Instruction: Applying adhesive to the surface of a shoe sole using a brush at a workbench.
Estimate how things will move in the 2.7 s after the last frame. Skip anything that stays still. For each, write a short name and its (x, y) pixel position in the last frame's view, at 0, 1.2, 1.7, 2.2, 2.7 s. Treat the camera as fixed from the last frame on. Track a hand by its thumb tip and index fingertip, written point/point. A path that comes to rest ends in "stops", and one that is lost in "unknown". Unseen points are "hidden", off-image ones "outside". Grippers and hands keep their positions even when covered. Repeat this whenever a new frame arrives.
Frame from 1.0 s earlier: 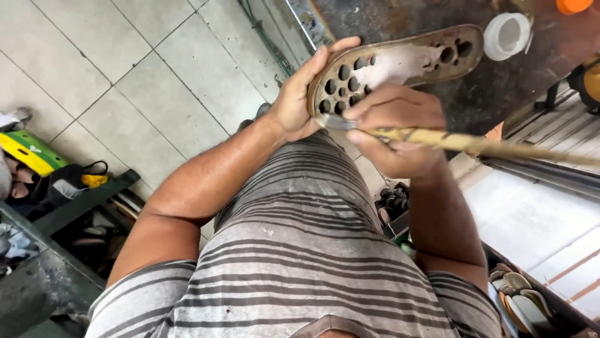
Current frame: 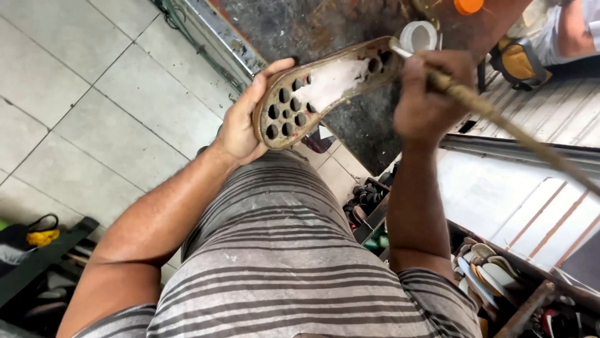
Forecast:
tan wedge shoe sole: (326, 86) (341, 61) (308, 153) (291, 179) (270, 173)
long wooden-handled brush: (497, 117) (511, 112) (488, 151) (458, 162) (402, 176)
left hand: (263, 78)/(296, 61) (305, 118)/(292, 16) (278, 64)/(329, 79) (272, 92)/(328, 94) (245, 86)/(300, 98)
right hand: (414, 54)/(419, 64) (410, 51)/(417, 58) (350, 108)/(358, 106) (340, 111)/(355, 119) (317, 168)/(325, 171)

